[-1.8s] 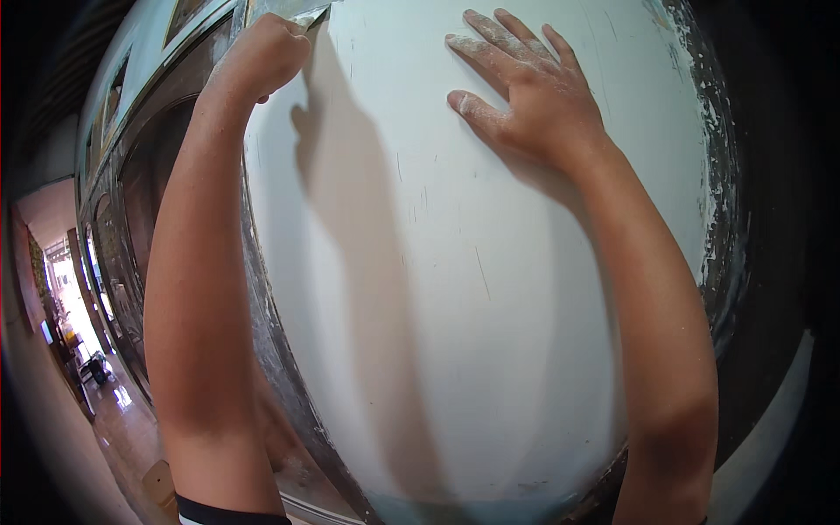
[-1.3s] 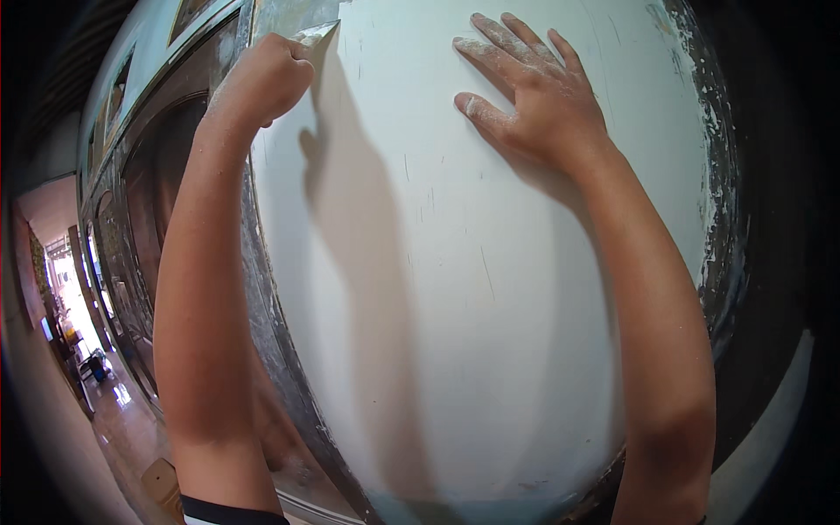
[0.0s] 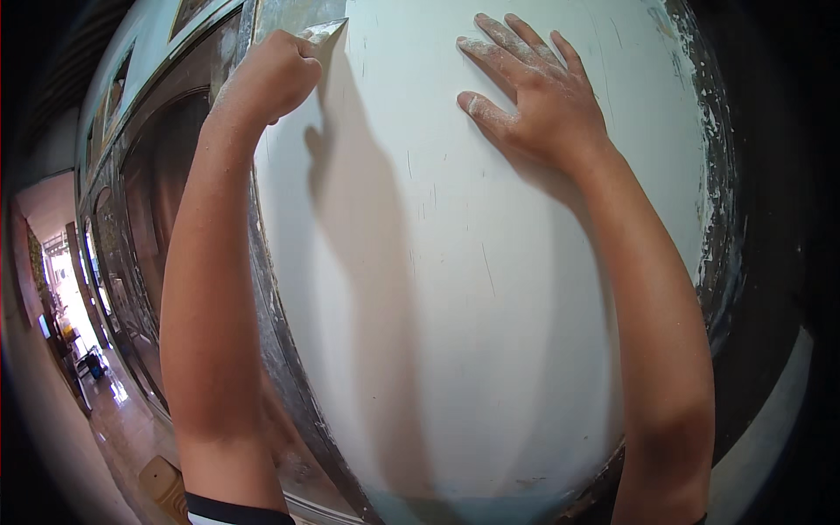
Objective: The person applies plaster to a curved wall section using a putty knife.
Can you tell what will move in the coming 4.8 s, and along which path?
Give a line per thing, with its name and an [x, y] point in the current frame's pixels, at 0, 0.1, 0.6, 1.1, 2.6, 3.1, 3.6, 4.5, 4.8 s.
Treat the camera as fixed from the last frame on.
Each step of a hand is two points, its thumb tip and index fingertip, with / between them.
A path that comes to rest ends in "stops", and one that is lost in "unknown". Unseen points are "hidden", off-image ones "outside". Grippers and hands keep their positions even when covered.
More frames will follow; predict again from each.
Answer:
metal putty knife: [323, 34] [325, 33] [327, 24] [326, 21] [332, 24] [332, 36] [336, 17] stops
left hand: [297, 68]/[305, 56] [298, 68]/[305, 56] [305, 54]/[308, 60] [306, 48]/[309, 58] [313, 54]/[318, 55] [319, 71]/[321, 71] [317, 46]/[319, 52] [324, 53]/[326, 58] [325, 52]/[327, 55]

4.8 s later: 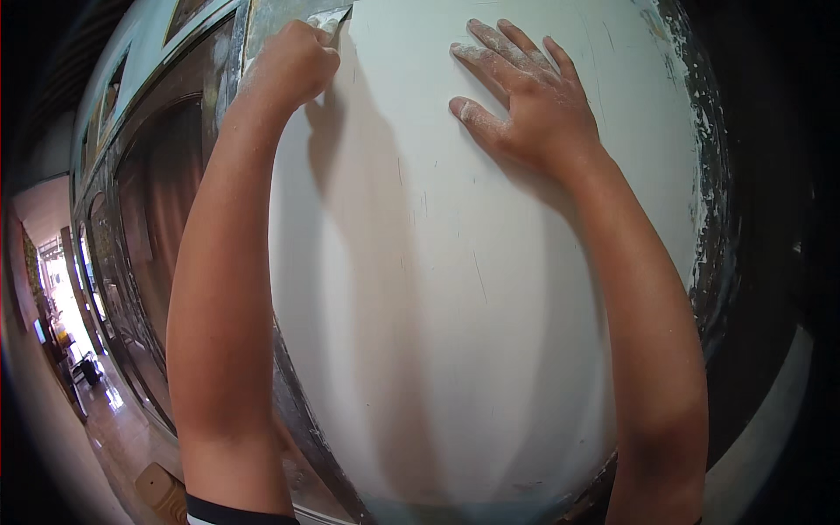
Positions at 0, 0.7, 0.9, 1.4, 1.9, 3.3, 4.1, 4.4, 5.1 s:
metal putty knife: [329, 25] [335, 20] [336, 24] [338, 36] [339, 21] [341, 39] [361, 115] [351, 300] [338, 342]
left hand: [317, 59]/[319, 62] [324, 53]/[324, 59] [323, 58]/[325, 64] [321, 70]/[330, 54] [323, 52]/[334, 38] [324, 72]/[333, 66] [360, 170]/[370, 120] [355, 349]/[360, 292] [343, 380]/[345, 331]

